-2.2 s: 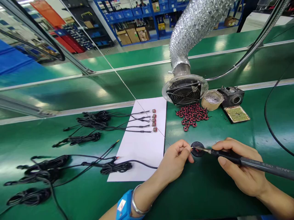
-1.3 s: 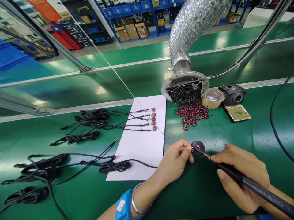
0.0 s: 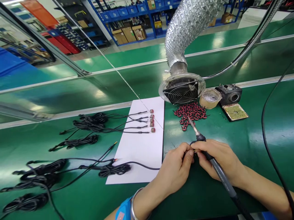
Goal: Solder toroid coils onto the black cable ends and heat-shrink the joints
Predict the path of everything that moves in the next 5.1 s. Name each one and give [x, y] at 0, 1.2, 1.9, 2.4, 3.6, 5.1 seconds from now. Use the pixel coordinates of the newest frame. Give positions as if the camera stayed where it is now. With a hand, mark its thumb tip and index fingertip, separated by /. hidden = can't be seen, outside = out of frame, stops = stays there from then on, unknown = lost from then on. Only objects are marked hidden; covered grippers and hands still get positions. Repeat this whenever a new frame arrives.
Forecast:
soldering iron: [213, 161] [246, 183] [245, 190] [246, 188] [241, 194] [242, 163]
right hand: [201, 153]/[192, 149] [228, 173]/[215, 166] [228, 179]/[215, 172] [229, 177]/[216, 173] [225, 180]/[212, 176] [221, 156]/[216, 148]

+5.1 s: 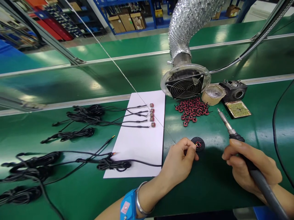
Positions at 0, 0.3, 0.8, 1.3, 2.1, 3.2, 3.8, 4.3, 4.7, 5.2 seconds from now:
soldering iron: [248, 161] [222, 156] [216, 152] [216, 153] [216, 154] [220, 158] [218, 159] [257, 165] [258, 164] [255, 167]
bundled black cable: [114, 165] [115, 165] [118, 166] [119, 166] [119, 166] [120, 166] [119, 166] [123, 166] [126, 165] [126, 163]
thin silver solder wire: [136, 92] [135, 92] [136, 94] [136, 94] [136, 95] [145, 92] [135, 94] [137, 92] [135, 97] [135, 96]
left hand: [194, 145]/[195, 153] [192, 142]/[195, 152] [192, 142]/[194, 154] [193, 141]/[194, 154] [193, 142]/[194, 155] [197, 148]/[197, 158] [198, 149]/[197, 157] [202, 141]/[196, 148] [199, 141]/[195, 148] [199, 141]/[195, 148]
right hand: [224, 154]/[221, 145] [206, 148]/[202, 145] [203, 144]/[198, 142] [203, 144]/[197, 143] [204, 145]/[198, 144] [207, 150]/[199, 146] [206, 152]/[198, 145] [230, 151]/[228, 137] [236, 156]/[230, 150] [234, 161]/[226, 155]

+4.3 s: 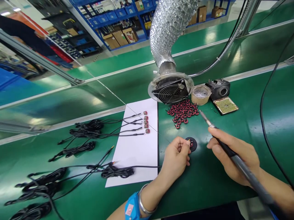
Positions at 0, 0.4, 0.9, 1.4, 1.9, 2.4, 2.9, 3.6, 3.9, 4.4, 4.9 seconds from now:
soldering iron: [233, 156] [238, 155] [236, 158] [238, 162] [239, 161] [240, 161] [239, 152] [206, 147] [207, 145] [214, 137] [211, 141]
bundled black cable: [118, 172] [120, 171] [120, 170] [121, 169] [120, 170] [119, 171] [117, 172] [115, 173] stops
red wound toroid coil: [191, 144] [191, 144] [191, 144] [191, 144] [191, 144] [191, 144] [191, 144] [190, 145] [193, 144] [204, 147] hidden
thin silver solder wire: [125, 104] [126, 108] [127, 107] [128, 108] [127, 106] [127, 105] [123, 102] [130, 93] stops
left hand: [192, 140]/[188, 148] [190, 140]/[187, 148] [189, 141]/[188, 148] [189, 141]/[188, 149] [189, 141]/[187, 149] [186, 141]/[188, 148] [188, 141]/[187, 149] [189, 154]/[191, 144] [189, 152]/[189, 147] [190, 155]/[191, 154] [190, 156]/[195, 156]
right hand: [213, 146]/[206, 133] [220, 150]/[213, 145] [219, 155]/[210, 150] [223, 159]/[212, 153] [222, 158]/[213, 150] [222, 156]/[214, 148] [222, 142]/[215, 135] [196, 147]/[191, 143] [196, 146]/[193, 144] [201, 151]/[199, 134] [199, 145]/[195, 138]

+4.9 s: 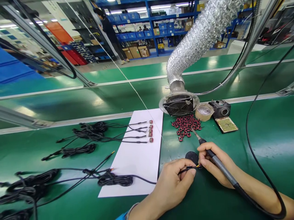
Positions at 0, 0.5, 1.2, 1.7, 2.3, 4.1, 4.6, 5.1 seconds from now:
soldering iron: [214, 158] [213, 160] [213, 161] [214, 161] [213, 160] [171, 155] [152, 150] [169, 155]
bundled black cable: [116, 180] [116, 180] [116, 180] [116, 179] [116, 180] [53, 155] [87, 144] [78, 146]
red wound toroid coil: hidden hidden [209, 167] [211, 166] [208, 164] hidden hidden [150, 145]
thin silver solder wire: [143, 103] [143, 103] [143, 103] [143, 103] [143, 103] [83, 106] [89, 105] [94, 105]
left hand: [192, 170]/[197, 171] [193, 172]/[198, 172] [194, 173]/[198, 172] [194, 173]/[198, 170] [195, 175]/[198, 173] [32, 165]/[39, 153] [78, 146]/[82, 140] [75, 149]/[84, 146]
right hand: [202, 160]/[198, 152] [201, 164]/[195, 152] [205, 171]/[196, 158] [202, 171]/[195, 157] [200, 169]/[194, 153] [160, 156]/[155, 152] [148, 144]/[140, 144] [161, 151]/[155, 148]

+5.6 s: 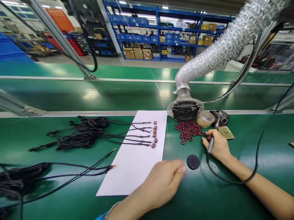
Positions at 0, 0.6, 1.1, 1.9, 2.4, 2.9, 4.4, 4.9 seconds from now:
soldering iron: [213, 137] [206, 165] [208, 161] [204, 162] [207, 158] [210, 157] [202, 162] [210, 158]
thin silver solder wire: [162, 101] [163, 104] [156, 107] [156, 108] [159, 109] [171, 103] [167, 109] [161, 109]
left hand: [184, 167]/[181, 181] [185, 166]/[188, 163] [186, 172]/[192, 163] [187, 169]/[194, 161] [189, 163]/[188, 165] [188, 161]/[192, 164] [183, 160]/[188, 164] [190, 165]/[191, 162]
right hand: [204, 137]/[206, 134] [198, 163]/[198, 162] [200, 164]/[197, 159] [194, 165]/[195, 159] [197, 158]/[197, 158] [201, 158]/[199, 152] [196, 160]/[189, 160] [204, 157]/[199, 154]

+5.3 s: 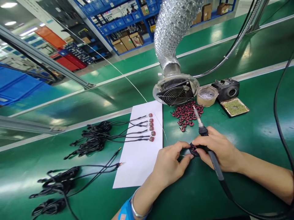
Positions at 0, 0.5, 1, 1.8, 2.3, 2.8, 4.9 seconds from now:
soldering iron: [209, 147] [209, 147] [209, 151] [208, 158] [212, 149] [211, 147] hidden
thin silver solder wire: [145, 100] [149, 99] [150, 97] [152, 99] [147, 100] [154, 99] outside
bundled black cable: [65, 175] [65, 175] [65, 175] [65, 175] [65, 175] [65, 175] [26, 200]
left hand: [190, 155]/[190, 147] [191, 152]/[192, 148] [188, 150]/[192, 149] [188, 148]/[191, 147] [188, 152]/[191, 149] [192, 155]/[196, 153] [23, 205]/[47, 189]
right hand: [200, 148]/[193, 146] [202, 145]/[193, 146] [201, 152]/[191, 152] [204, 155]/[193, 155] [203, 147]/[196, 146] [202, 146]/[196, 144] unknown

